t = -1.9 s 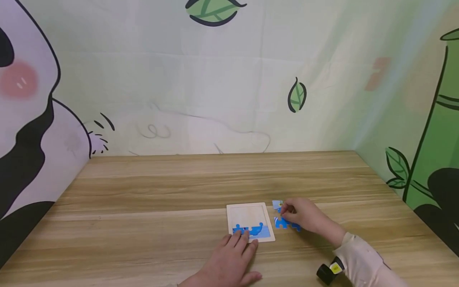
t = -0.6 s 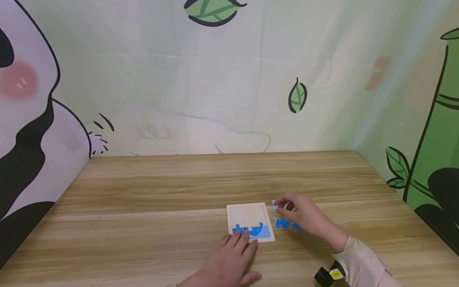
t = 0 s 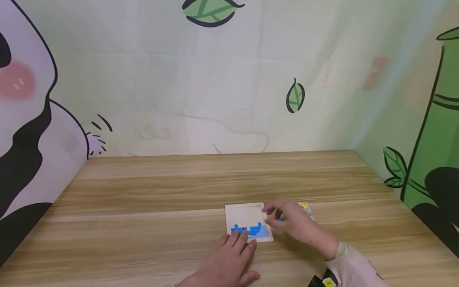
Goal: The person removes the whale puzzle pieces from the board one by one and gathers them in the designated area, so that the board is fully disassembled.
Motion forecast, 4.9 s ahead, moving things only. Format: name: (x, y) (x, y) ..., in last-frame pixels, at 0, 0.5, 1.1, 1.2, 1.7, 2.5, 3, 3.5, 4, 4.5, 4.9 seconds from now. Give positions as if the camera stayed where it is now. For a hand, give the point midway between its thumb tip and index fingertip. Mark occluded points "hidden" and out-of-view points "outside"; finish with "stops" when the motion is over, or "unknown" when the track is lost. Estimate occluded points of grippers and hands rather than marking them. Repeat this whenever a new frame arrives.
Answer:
whale tail corner puzzle piece: (260, 231) (260, 231) (260, 231) (259, 231) (259, 231) (265, 232) (271, 226) (283, 224) (298, 227) (313, 232) (317, 234)
right hand: (260, 210) (255, 218) (255, 222) (255, 222) (255, 222) (258, 216) (264, 212) (275, 210) (288, 212) (300, 217) (303, 218)

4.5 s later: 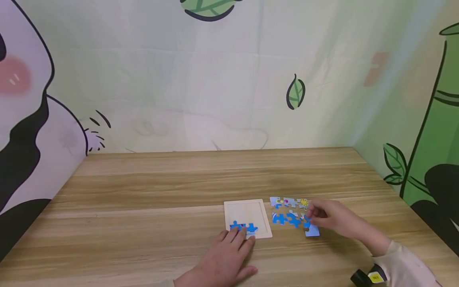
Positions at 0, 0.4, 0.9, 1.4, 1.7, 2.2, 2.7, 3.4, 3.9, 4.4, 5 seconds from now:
right hand: (299, 213) (302, 215) (301, 216) (300, 218) (298, 217) (288, 212) (275, 212) (257, 216) (249, 219) stops

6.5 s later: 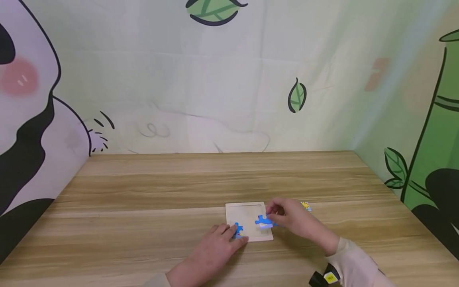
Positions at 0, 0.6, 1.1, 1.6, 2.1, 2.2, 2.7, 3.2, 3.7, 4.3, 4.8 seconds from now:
whale belly edge puzzle piece: (265, 222) (281, 225) (291, 231) (298, 237) (299, 237) stops
right hand: (263, 210) (276, 212) (286, 218) (291, 223) (291, 225) (291, 225) (291, 225) (287, 217) (276, 213) (264, 212) (253, 213)

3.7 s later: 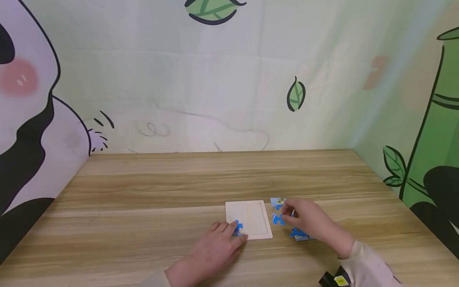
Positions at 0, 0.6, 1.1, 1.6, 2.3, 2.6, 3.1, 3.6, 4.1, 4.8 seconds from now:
whale head corner puzzle piece: (239, 227) (239, 227) (239, 227) (239, 227) (239, 227) (237, 229) (237, 228) (239, 225) (249, 219) (269, 220)
left hand: (239, 234) (234, 224) (233, 222) stops
right hand: (275, 211) (263, 210) (253, 211) (243, 215) (234, 219) (234, 219) (235, 215) (235, 213) (245, 207) (262, 207)

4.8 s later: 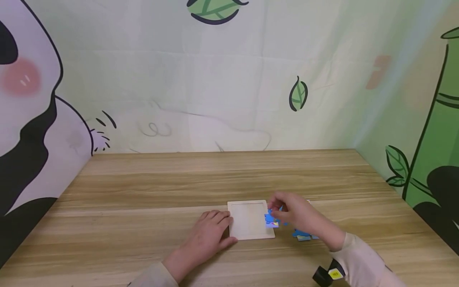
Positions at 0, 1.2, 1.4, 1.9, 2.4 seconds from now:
whale head corner puzzle piece: (271, 220) (284, 234) (285, 235) (285, 236) hidden
right hand: (264, 206) (275, 219) stops

